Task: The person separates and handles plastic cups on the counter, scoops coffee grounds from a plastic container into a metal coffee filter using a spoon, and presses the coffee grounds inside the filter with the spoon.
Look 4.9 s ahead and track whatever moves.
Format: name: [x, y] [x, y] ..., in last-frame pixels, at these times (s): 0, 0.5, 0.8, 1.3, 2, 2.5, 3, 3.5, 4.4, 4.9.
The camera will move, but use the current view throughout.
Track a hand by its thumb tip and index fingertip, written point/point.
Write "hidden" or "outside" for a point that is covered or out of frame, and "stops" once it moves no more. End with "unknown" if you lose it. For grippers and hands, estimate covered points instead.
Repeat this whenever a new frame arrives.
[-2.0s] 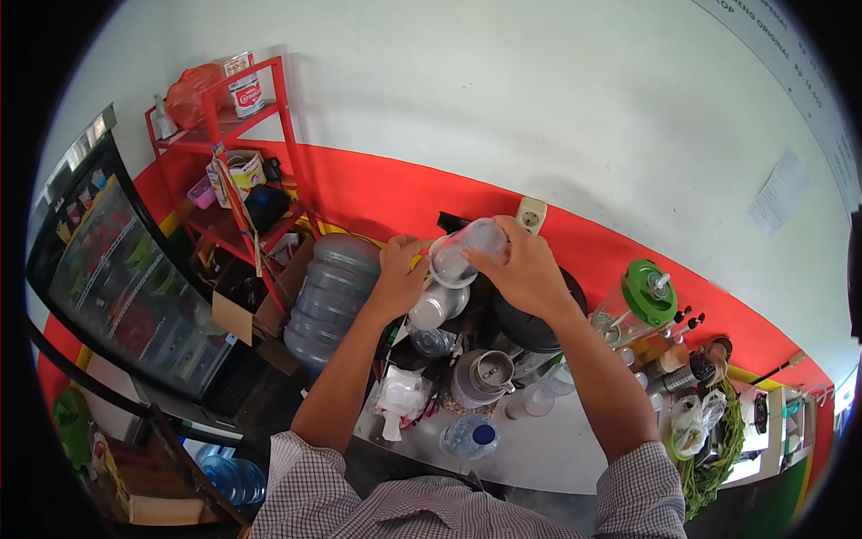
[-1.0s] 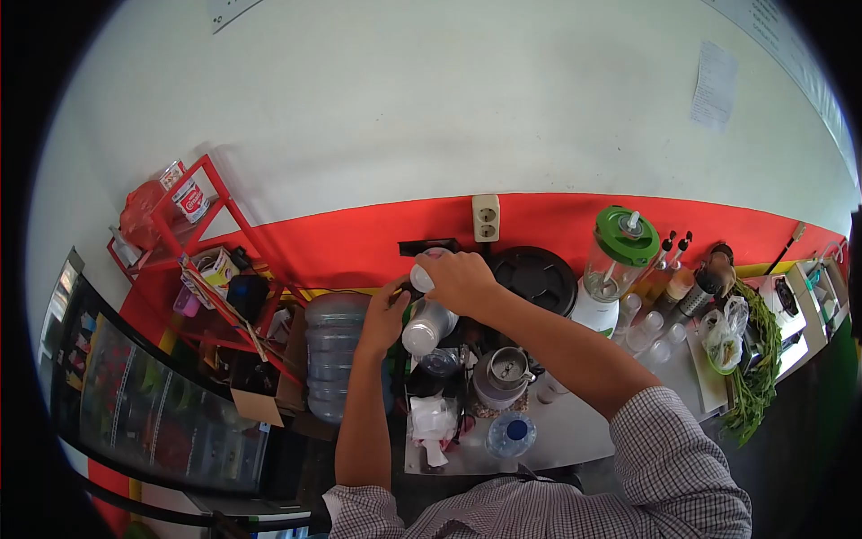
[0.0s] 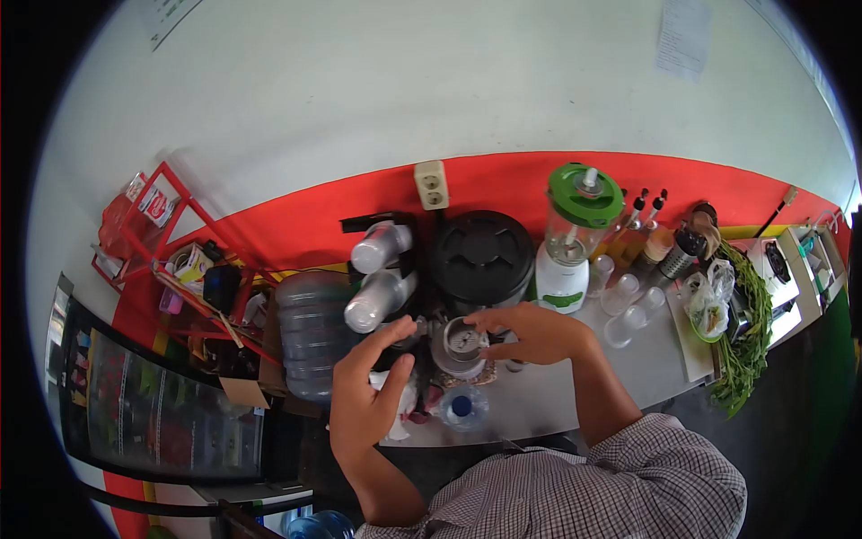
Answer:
stack of clear plastic cups: [624, 326] [624, 326] [624, 326] [624, 326] [640, 305] [664, 298] [652, 295] [639, 293] [651, 302] [632, 318]
single clear plastic cup: hidden hidden hidden hidden hidden hidden hidden [624, 323] [602, 348] [605, 351]
left hand: [408, 357]/[404, 322] [616, 352]/[616, 321] [640, 347]/[640, 325] [632, 347]/[619, 321] [623, 328]/[606, 300] [670, 321]/[644, 279] [658, 318]/[632, 289] [634, 342]/[612, 316] [607, 364]/[590, 337] [634, 356]/[613, 315]
right hand: [482, 354]/[468, 315] [634, 343]/[625, 314] [666, 342]/[656, 317] [640, 333]/[643, 296] [657, 310]/[661, 277] [690, 295]/[684, 270] [663, 323]/[655, 287] [649, 321]/[649, 289] [651, 324]/[649, 308] [640, 351]/[631, 314]

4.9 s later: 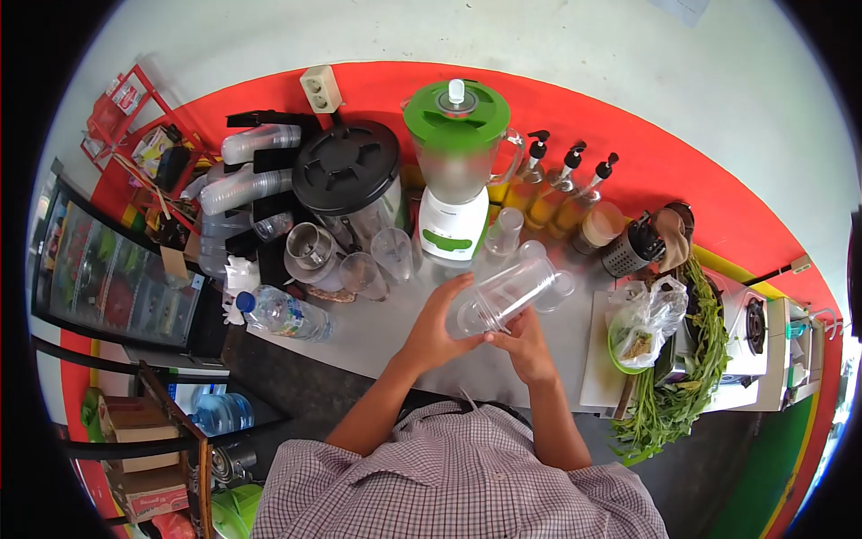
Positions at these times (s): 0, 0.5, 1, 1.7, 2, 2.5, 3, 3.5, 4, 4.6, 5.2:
stack of clear plastic cups: [508, 294] [482, 299] [384, 282] [241, 209] [221, 164] [218, 139] [222, 139] [243, 144] stops
left hand: [480, 339]/[467, 277] [456, 346]/[433, 271] [343, 342]/[310, 245] [217, 246]/[197, 205] [203, 194]/[199, 171] [210, 169]/[216, 169] [227, 174]/[232, 172] [226, 171]/[222, 157] [231, 175]/[236, 162] [195, 205]/[191, 176] [356, 272]/[363, 231]
right hand: [483, 337]/[504, 287] [500, 322]/[510, 272] [415, 305]/[427, 240] [248, 238]/[258, 175] [206, 191]/[208, 133] [184, 144]/[193, 100] [204, 148]/[212, 109] [236, 164]/[219, 135] [232, 169]/[224, 136] [247, 201]/[259, 140] [396, 299]/[403, 243]

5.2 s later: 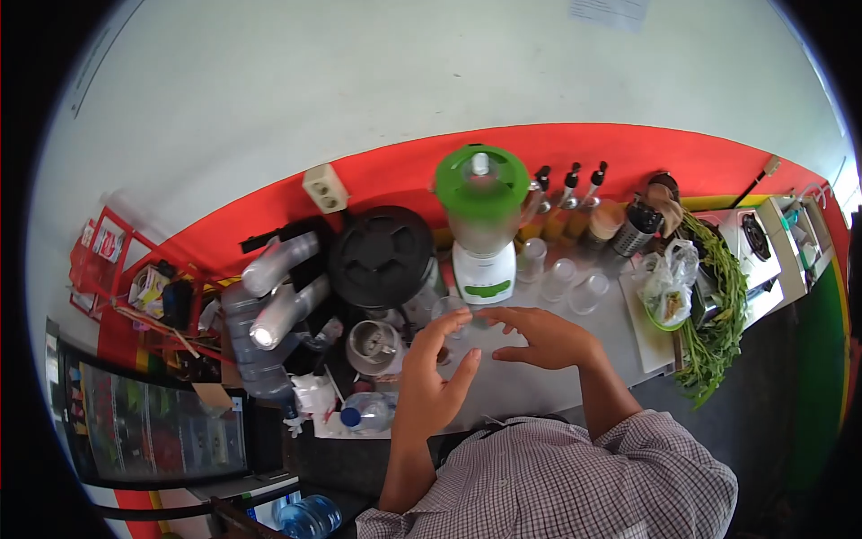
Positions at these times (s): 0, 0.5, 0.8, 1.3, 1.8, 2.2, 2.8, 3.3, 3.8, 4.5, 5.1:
stack of clear plastic cups: [589, 292] [589, 292] [589, 292] [585, 300] [597, 302] [598, 310] [595, 303] [605, 314] [580, 321] [437, 347] [339, 365]
left hand: [474, 353]/[463, 317] [561, 338]/[555, 317] [561, 342]/[556, 314] [562, 347]/[556, 318] [575, 333]/[552, 296] [581, 343]/[558, 293] [577, 336]/[554, 292] [577, 341]/[563, 292] [540, 358]/[528, 302] [396, 393]/[398, 377] [313, 386]/[307, 397]
right hand: [497, 358]/[481, 311] [602, 325]/[600, 293] [604, 308]/[613, 272] [589, 309]/[600, 277] [616, 302]/[617, 278] [617, 314]/[613, 278] [608, 316]/[605, 279] [615, 322]/[617, 288] [589, 327]/[595, 286] [454, 361]/[468, 294] [362, 382]/[376, 314]

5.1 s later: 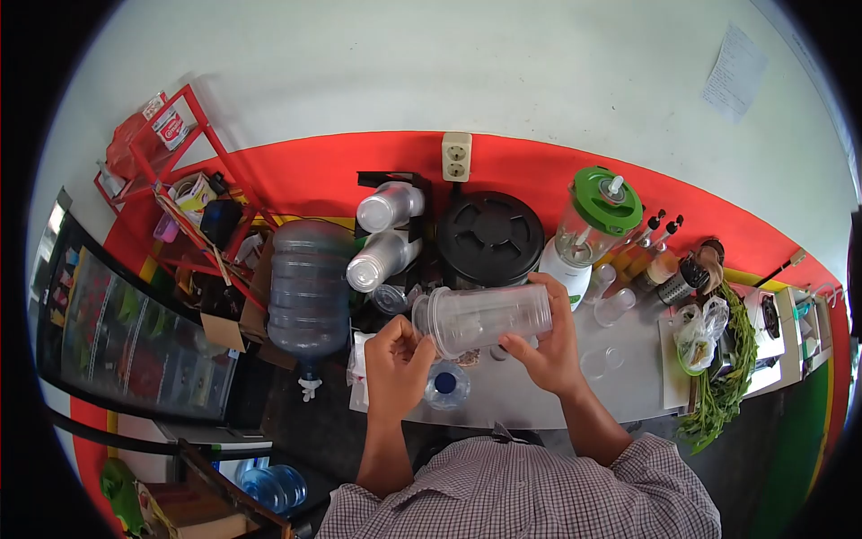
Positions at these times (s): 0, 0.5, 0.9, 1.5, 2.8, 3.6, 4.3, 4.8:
stack of clear plastic cups: [485, 318] [451, 248] [402, 205] [370, 207] [383, 208] stops
left hand: [427, 338]/[415, 350] [380, 259]/[368, 228] [365, 234]/[356, 207] [361, 234]/[360, 217] [356, 246]/[350, 221] [582, 353]/[584, 328] [616, 349]/[612, 327] [606, 330]/[598, 308]
right hand: [498, 341]/[528, 278] [455, 283]/[501, 209] [394, 235]/[407, 161] [366, 234]/[365, 170] [390, 231]/[388, 187] [578, 342]/[582, 303] [630, 352]/[641, 328] [617, 310]/[633, 281]

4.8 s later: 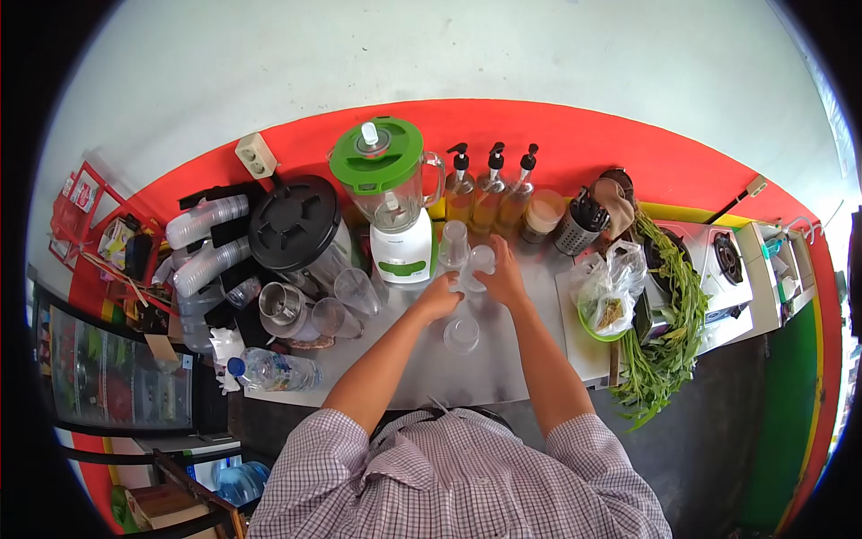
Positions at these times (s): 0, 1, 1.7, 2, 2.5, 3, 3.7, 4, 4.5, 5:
stack of clear plastic cups: [478, 267] [494, 302] [477, 318] [464, 331] [458, 334] [463, 316] [361, 312] [305, 305] [232, 309] [202, 300]
left hand: [462, 297]/[456, 272] [450, 322]/[454, 310] [449, 341]/[452, 333] [449, 353]/[453, 348] [438, 362]/[440, 351] [409, 351]/[394, 316] [313, 354]/[291, 311] [251, 344]/[244, 323] [203, 336]/[191, 313] [187, 306]/[176, 283]
right hand: [475, 272]/[492, 235] [515, 302]/[523, 281] [478, 333]/[497, 293] [460, 345]/[470, 307] [452, 343]/[463, 311] [490, 313]/[489, 292] [382, 313]/[386, 272] [312, 314]/[325, 270] [226, 343]/[219, 289] [184, 342]/[168, 302]

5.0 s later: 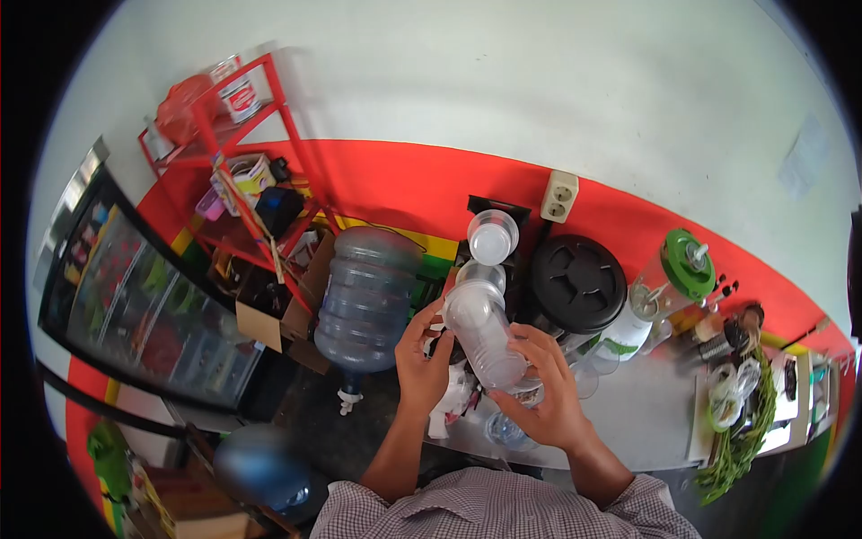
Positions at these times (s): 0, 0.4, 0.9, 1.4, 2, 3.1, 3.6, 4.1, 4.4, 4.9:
stack of clear plastic cups: [485, 337] [475, 313] [466, 308] [475, 302] stops
stack of clear plastic cups: [656, 336] [656, 336] [656, 336] [656, 336] [656, 336] [658, 331] [681, 355] [710, 373] [713, 386] [708, 396]
left hand: [451, 335]/[441, 300] [454, 316]/[449, 285] [454, 314]/[454, 284] [435, 340]/[432, 309] [569, 389]/[575, 373] [652, 360]/[654, 332] [674, 371]/[669, 337] [708, 397]/[704, 350] [712, 401]/[702, 362] [700, 418]/[698, 409]
right hand: [494, 395]/[507, 342] [475, 363]/[482, 309] [474, 336]/[477, 284] [474, 343]/[485, 286] [607, 412]/[600, 368] [656, 339]/[664, 316] [701, 355]/[702, 342] [732, 374]/[723, 355] [731, 398]/[731, 369] [730, 408]/[732, 377]

